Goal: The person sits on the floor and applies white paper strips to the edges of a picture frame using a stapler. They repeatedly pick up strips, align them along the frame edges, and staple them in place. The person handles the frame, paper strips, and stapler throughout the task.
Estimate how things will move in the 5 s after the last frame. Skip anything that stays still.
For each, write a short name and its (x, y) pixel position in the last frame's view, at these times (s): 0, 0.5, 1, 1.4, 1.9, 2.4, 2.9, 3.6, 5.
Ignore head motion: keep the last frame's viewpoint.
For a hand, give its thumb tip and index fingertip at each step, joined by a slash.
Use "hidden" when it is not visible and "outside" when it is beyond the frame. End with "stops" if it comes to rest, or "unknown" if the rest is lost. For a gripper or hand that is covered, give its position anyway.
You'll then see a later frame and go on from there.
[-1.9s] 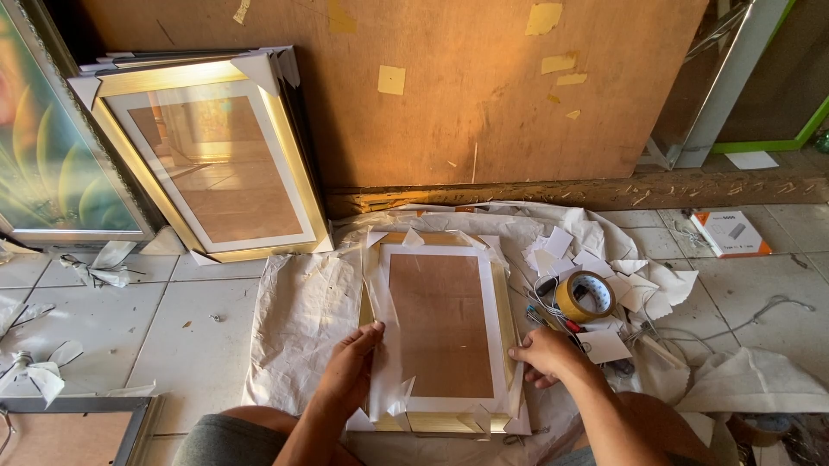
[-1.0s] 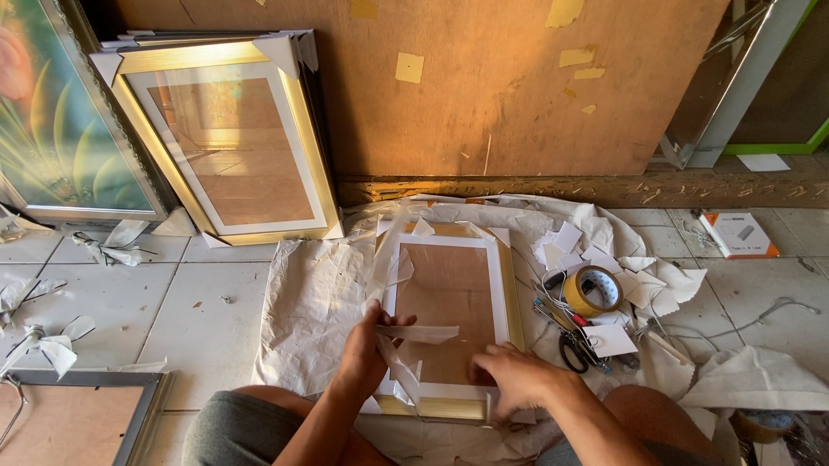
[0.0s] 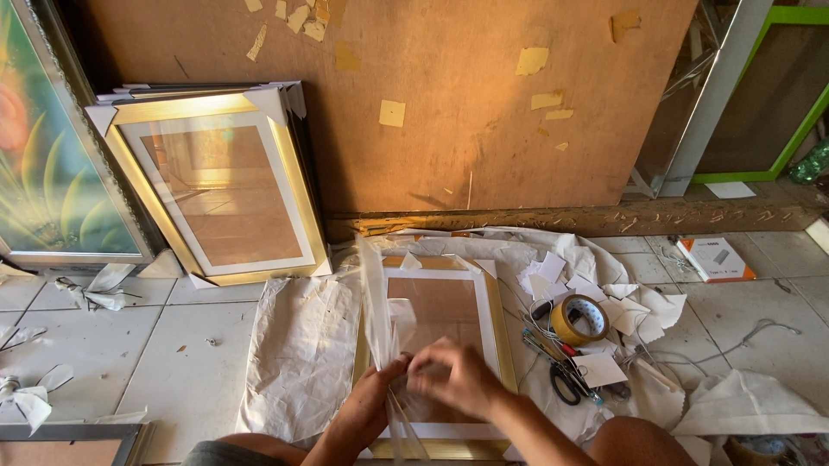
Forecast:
translucent plastic wrapping strips: (387, 352) (361, 354) (393, 371) (437, 372) (441, 365) (409, 387) (425, 355) (423, 374) (409, 371)
left hand: (408, 357)/(419, 368) (372, 344)/(366, 359) (411, 379)/(409, 380) (435, 391)/(424, 426) (414, 367)/(448, 399) (355, 360)/(363, 374) (406, 388)/(403, 389) (422, 381)/(423, 385) (387, 368)/(386, 364)
right hand: (409, 384)/(411, 374) (455, 305)/(445, 291) (423, 360)/(422, 385) (424, 353)/(422, 372) (466, 325)/(461, 363) (381, 379)/(380, 391) (410, 360)/(414, 331) (412, 342)/(410, 362) (411, 359)/(401, 367)

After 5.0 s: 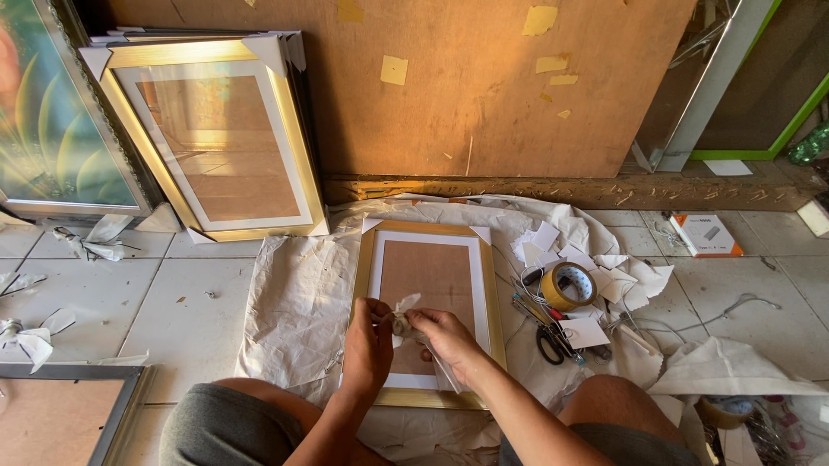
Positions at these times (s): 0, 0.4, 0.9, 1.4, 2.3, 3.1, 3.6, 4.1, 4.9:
gold picture frame: (425, 308) (425, 308) (425, 308) (425, 308) (425, 311) (279, 315) (154, 232) (201, 146) (201, 146)
translucent plastic wrapping strips: (405, 324) (408, 332) (416, 312) (402, 289) (12, 376) stops
gold picture frame with wrapped edges: (60, 418) (60, 418) (60, 418) (60, 418) (60, 418) (60, 418) (60, 418) (60, 418) outside
left hand: (385, 321)/(383, 317) (393, 319)/(386, 317) (380, 304)/(383, 303) (329, 306)/(351, 299) (357, 312)/(359, 312) (158, 329)/(172, 332) (16, 241)/(114, 247) outside/(48, 283) outside
right hand: (408, 312)/(398, 320) (418, 336)/(400, 332) (424, 318)/(422, 305) (401, 299)/(411, 296) (488, 293)/(491, 291) (393, 275)/(378, 300) (266, 210)/(273, 222) (283, 198)/(283, 213) (34, 460)/(17, 448)

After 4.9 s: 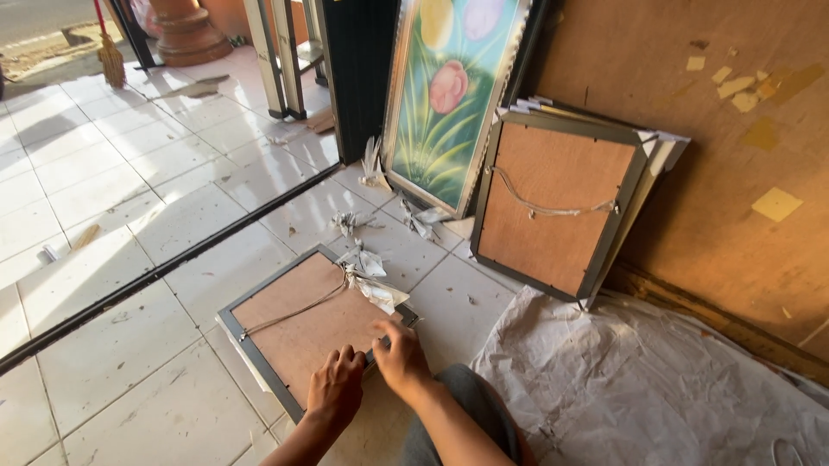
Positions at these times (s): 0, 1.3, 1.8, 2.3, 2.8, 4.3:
gold picture frame with wrapped edges: (315, 326) (773, 399) (817, 422) outside outside (822, 398)
left hand: (345, 377)/(357, 364) outside outside outside outside outside
right hand: (376, 339)/(370, 326) outside outside outside outside outside

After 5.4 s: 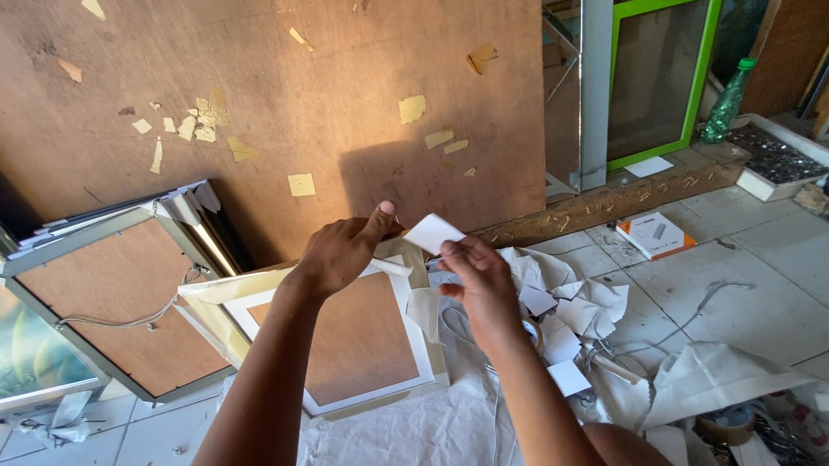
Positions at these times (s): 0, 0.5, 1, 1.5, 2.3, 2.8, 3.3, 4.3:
gold picture frame with wrapped edges: (337, 330) (338, 338) (336, 336) (330, 336) (324, 340) (318, 365) (274, 454) outside
white paper corner piece: (433, 234) (411, 245) (411, 241) (409, 242) (412, 245) (417, 274) (438, 393) outside
blue and metal stapler: (525, 382) (525, 382) (525, 382) (525, 382) (546, 396) (498, 363) (486, 404) outside
left hand: (393, 189)/(394, 243) (406, 257)/(397, 245) (406, 256)/(400, 239) (409, 260)/(401, 244) (410, 252)/(410, 238) (410, 286)/(408, 267) (436, 412)/(436, 380) outside
right hand: (445, 246)/(443, 245) (421, 257)/(425, 250) (416, 276)/(429, 239) (426, 262)/(428, 243) (495, 356)/(493, 369) (486, 297)/(496, 296) (477, 332)/(465, 337) outside

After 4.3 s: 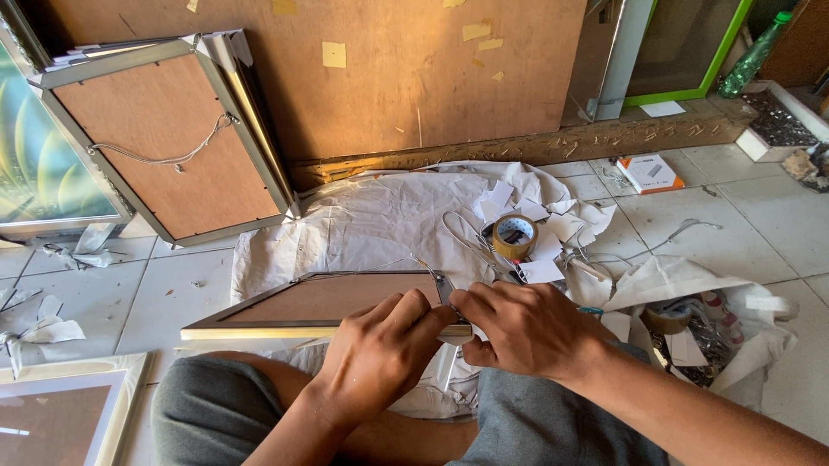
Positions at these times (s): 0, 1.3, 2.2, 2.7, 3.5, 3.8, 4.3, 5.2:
gold picture frame with wrapped edges: (330, 311) (352, 211) (356, 202) (325, 219) (312, 290) (309, 287) (376, 200) (337, 212)
white paper corner piece: (456, 329) (445, 165) (451, 159) (447, 213) (433, 312) (432, 306) (486, 158) hidden
blue and metal stapler: (451, 298) (516, 173) (520, 167) (467, 190) (434, 296) (432, 294) (510, 191) (485, 159)
left hand: (423, 321)/(453, 308) (443, 166)/(438, 161) (436, 156)/(433, 152) (437, 213)/(435, 203) (428, 321)/(415, 305) (427, 317)/(413, 300) (309, 177)/(258, 162) (417, 170)/(422, 169)
right hand: (461, 336)/(459, 303) (456, 149)/(467, 164) (450, 162)/(460, 163) (463, 216)/(454, 190) (429, 322)/(420, 288) (427, 315)/(418, 287) (494, 159)/(496, 157) (452, 184)/(460, 158)

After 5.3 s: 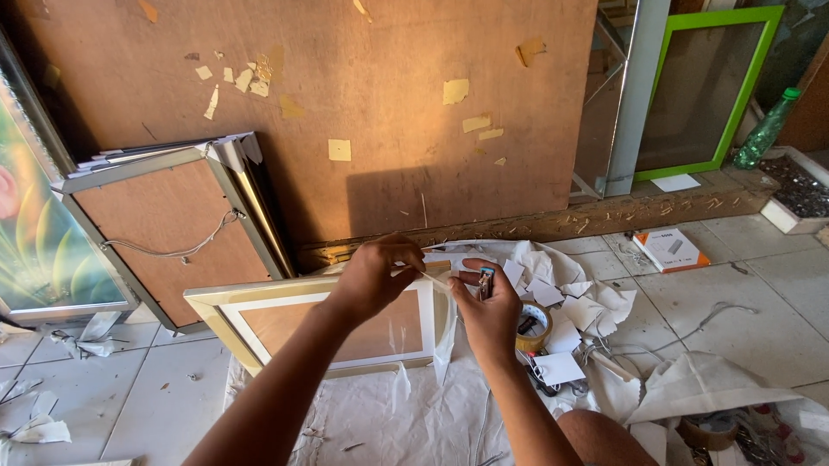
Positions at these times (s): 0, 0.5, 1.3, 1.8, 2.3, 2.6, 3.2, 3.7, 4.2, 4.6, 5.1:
gold picture frame with wrapped edges: (326, 324) (319, 319) (318, 316) (317, 319) (313, 320) (319, 318) (320, 315) (320, 320) (305, 355) (296, 418) (305, 437)
blue and metal stapler: (486, 285) (478, 295) (591, 330) (510, 320) (469, 313) (465, 315) (446, 296) (464, 315) (508, 355) (476, 374) (460, 423)
white paper corner piece: hidden hidden (566, 334) (501, 253) (438, 268) (439, 264) (432, 258) (438, 268) (446, 313) (459, 397) (453, 455)
left hand: (419, 268)/(426, 271) (447, 281)/(415, 259) (445, 257)/(418, 263) (433, 268)/(419, 265) (428, 288)/(428, 255) (432, 270)/(423, 258) (431, 266)/(419, 257) (437, 274)/(427, 269) (444, 316)/(446, 305) (450, 400)/(453, 388) (430, 448)/(447, 435)
right hand: (452, 283)/(465, 263) (449, 292)/(451, 289) (573, 327)/(583, 337) (499, 274)/(504, 274) (448, 278)/(454, 280) (449, 276)/(452, 281) (438, 293)/(453, 259) (437, 281)/(437, 271) (490, 288)/(485, 308) (473, 405)/(465, 361) outside/(455, 412)

